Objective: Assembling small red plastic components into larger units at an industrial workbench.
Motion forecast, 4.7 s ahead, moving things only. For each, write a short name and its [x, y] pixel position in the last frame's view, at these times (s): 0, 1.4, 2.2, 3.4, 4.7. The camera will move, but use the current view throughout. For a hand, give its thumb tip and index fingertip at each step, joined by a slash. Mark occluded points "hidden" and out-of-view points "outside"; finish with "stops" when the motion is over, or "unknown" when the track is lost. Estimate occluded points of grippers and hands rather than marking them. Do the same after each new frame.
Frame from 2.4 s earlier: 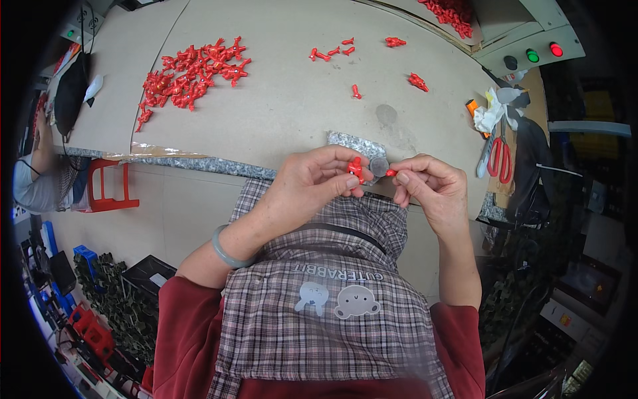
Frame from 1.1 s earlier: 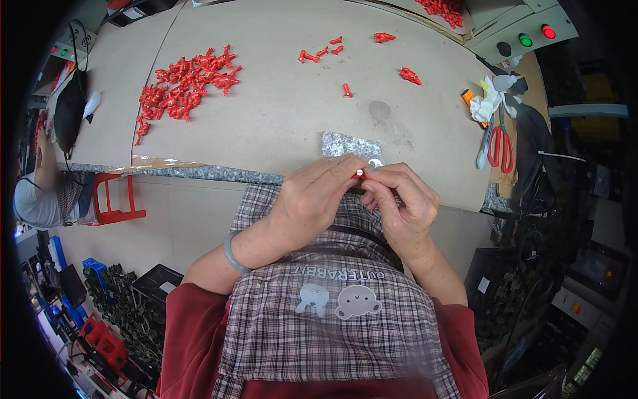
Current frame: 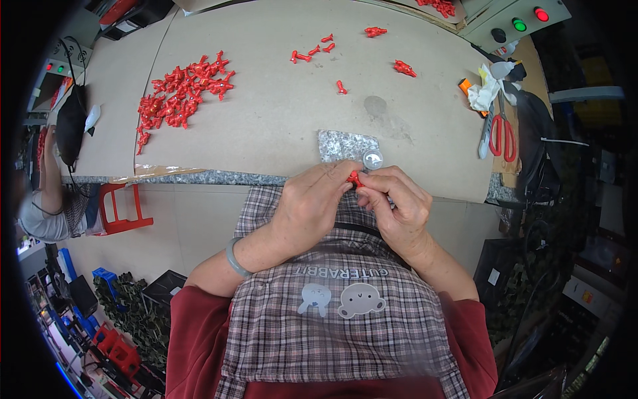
red plastic toy body: [354, 179] hidden [349, 178] [314, 148] [323, 141]
small red plastic limb: [341, 88] [341, 88] [341, 88] [352, 84] [403, 142]
right hand: [362, 185]/[362, 178] [359, 188]/[359, 182] [357, 188]/[361, 177] [348, 92]/[348, 82] [407, 141]/[401, 136]

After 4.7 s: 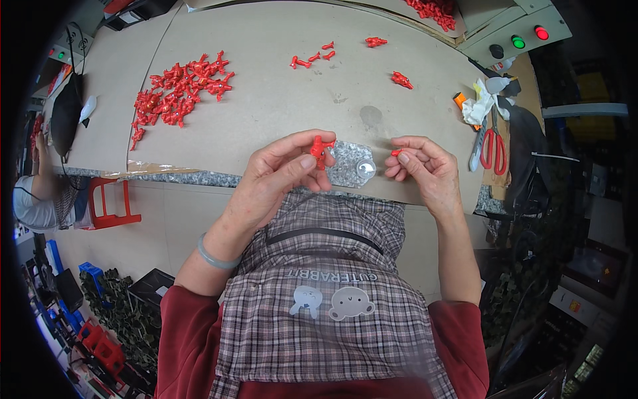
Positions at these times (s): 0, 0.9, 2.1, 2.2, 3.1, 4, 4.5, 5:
red plastic toy body: [318, 149] [317, 157] [325, 161] [326, 162] [346, 173] [351, 185] stops
small red plastic limb: [396, 153] [375, 173] [375, 172] [376, 169] [370, 182] [360, 191] stops
left hand: [312, 156]/[330, 136] [321, 170]/[322, 151] [324, 174]/[330, 153] [325, 174]/[331, 153] [343, 183]/[352, 165] [348, 196]/[360, 172] stops
right hand: [400, 152]/[394, 147] [383, 174]/[378, 166] [387, 175]/[379, 166] [388, 173]/[382, 164] [375, 186]/[373, 177] [362, 191]/[368, 187] stops

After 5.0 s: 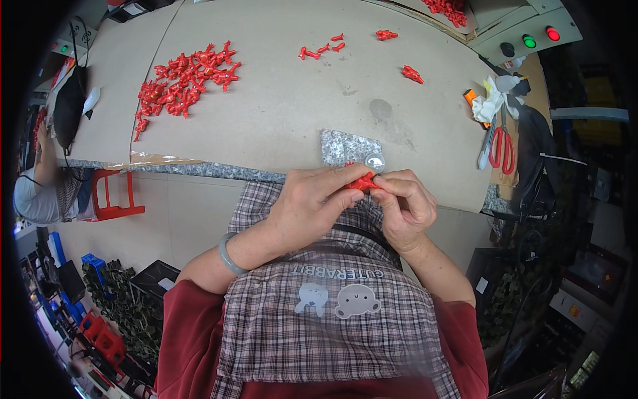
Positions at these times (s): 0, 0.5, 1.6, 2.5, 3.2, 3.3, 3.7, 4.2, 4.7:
red plastic toy body: [360, 183] [361, 185] [360, 181] [339, 154] hidden hidden hidden hidden hidden
small red plastic limb: [373, 185] [373, 188] [372, 185] [357, 161] hidden hidden hidden hidden hidden
red plastic toy body: [412, 75] [412, 75] [412, 75] [412, 75] [412, 75] [412, 75] [379, 85] [379, 88] [383, 79]
left hand: [360, 193]/[367, 167] [361, 194]/[367, 170] [359, 191]/[366, 165] [343, 167]/[347, 141] [211, 79]/[208, 45] [247, 84]/[252, 52] [331, 102]/[343, 79] [375, 92]/[387, 77] [375, 94]/[383, 80]
right hand: [368, 186]/[377, 182] [367, 189]/[377, 184] [366, 188]/[378, 181] [403, 155]/[405, 144] [430, 94]/[430, 84] [424, 87]/[426, 76] [393, 84]/[385, 68] outside outside

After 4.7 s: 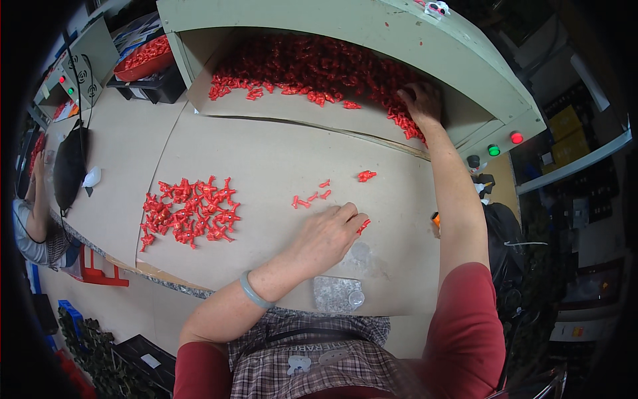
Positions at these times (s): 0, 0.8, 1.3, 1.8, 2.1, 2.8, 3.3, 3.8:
red plastic toy body: [363, 225] [362, 226] [365, 225] [364, 226] [364, 226] [363, 225] [361, 231] [344, 205]
left hand: [356, 233]/[362, 220] [358, 233]/[361, 222] [359, 234]/[363, 222] [356, 235]/[362, 222] [356, 235]/[361, 222] [357, 234]/[361, 222] [355, 234]/[358, 225] [342, 206]/[342, 199]
right hand: [399, 92]/[406, 84] [383, 78]/[382, 76] [361, 78]/[364, 73] [376, 100]/[374, 93] [368, 84]/[369, 79] [333, 92]/[346, 72] [333, 95]/[346, 83] [329, 104]/[345, 89]

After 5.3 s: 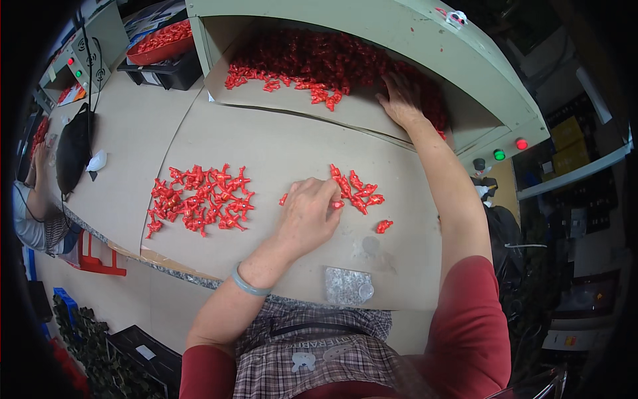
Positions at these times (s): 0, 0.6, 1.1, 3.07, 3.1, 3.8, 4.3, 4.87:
red plastic toy body: [337, 204] [338, 205] [339, 204] [339, 199] [341, 201] [343, 233] [318, 243] [331, 263]
handful of red plastic limbs: hidden [393, 87] [390, 85] [403, 224] stops
left hand: [335, 207]/[332, 198] [338, 207]/[335, 199] [339, 206]/[336, 198] [340, 202]/[335, 193] [342, 204]/[336, 195] [342, 237]/[337, 228] [326, 248]/[315, 237] [334, 275]/[336, 259]
right hand: [379, 93]/[384, 75] [377, 96]/[388, 81] [374, 92]/[380, 86] [409, 202]/[400, 197] [408, 203]/[401, 197] [409, 216]/[408, 209] [362, 236]/[353, 228] [386, 257]/[379, 247]

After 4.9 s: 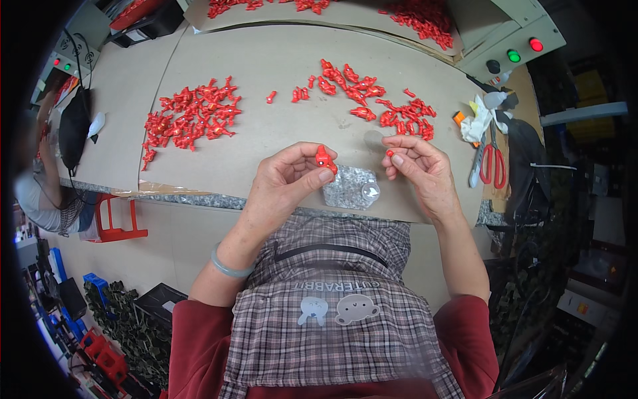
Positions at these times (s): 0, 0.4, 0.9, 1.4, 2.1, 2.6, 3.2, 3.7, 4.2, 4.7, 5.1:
red plastic toy body: [325, 160] [336, 175] [333, 176] [332, 176] [338, 178] [355, 192] [359, 198] [357, 204] [354, 204] stops
small red plastic limb: [389, 154] [397, 179] [382, 196] [380, 196] [385, 192] [384, 191] [369, 202] [364, 210] [360, 210] stops
left hand: [329, 173]/[331, 155] [341, 186]/[343, 169] [340, 188]/[340, 173] [338, 188]/[337, 173] [340, 192]/[342, 176] [352, 202]/[360, 181] [356, 209]/[363, 187] [355, 210]/[362, 193] [352, 211]/[359, 195] unknown
right hand: [394, 156]/[385, 145] [400, 181]/[393, 176] [390, 197]/[383, 189] [389, 197]/[381, 190] [391, 194]/[389, 186] [388, 197]/[381, 184] [374, 206]/[373, 196] [368, 213]/[370, 203] [364, 212]/[367, 203] stops

